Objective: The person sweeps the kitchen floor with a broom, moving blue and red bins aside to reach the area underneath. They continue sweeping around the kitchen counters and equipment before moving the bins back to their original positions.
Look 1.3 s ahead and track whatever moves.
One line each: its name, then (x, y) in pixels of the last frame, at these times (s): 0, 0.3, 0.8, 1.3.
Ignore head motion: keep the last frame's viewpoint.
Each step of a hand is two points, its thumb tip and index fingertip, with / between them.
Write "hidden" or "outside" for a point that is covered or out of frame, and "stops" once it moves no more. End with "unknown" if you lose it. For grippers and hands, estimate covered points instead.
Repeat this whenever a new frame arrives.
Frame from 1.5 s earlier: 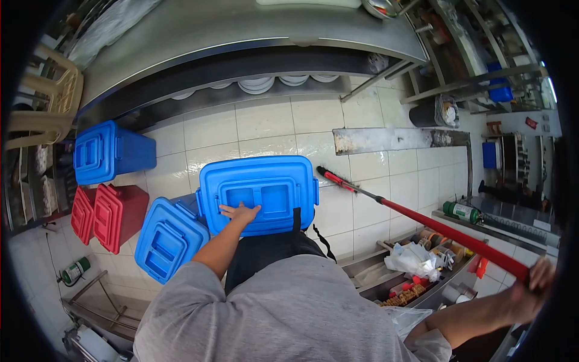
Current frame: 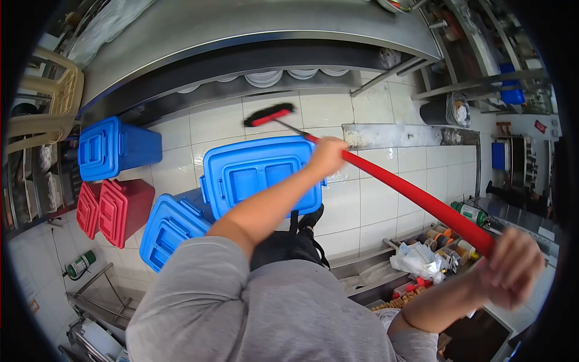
red-handled broom: (380, 174) (328, 147) (400, 190) (407, 208)
left hand: (344, 156)/(340, 154) (291, 127)/(287, 127) (369, 176)/(368, 174) (373, 184)/(370, 183)
right hand: (529, 277)/(515, 280) (454, 216)/(444, 229) (522, 293)/(509, 302) (505, 311)/(487, 319)

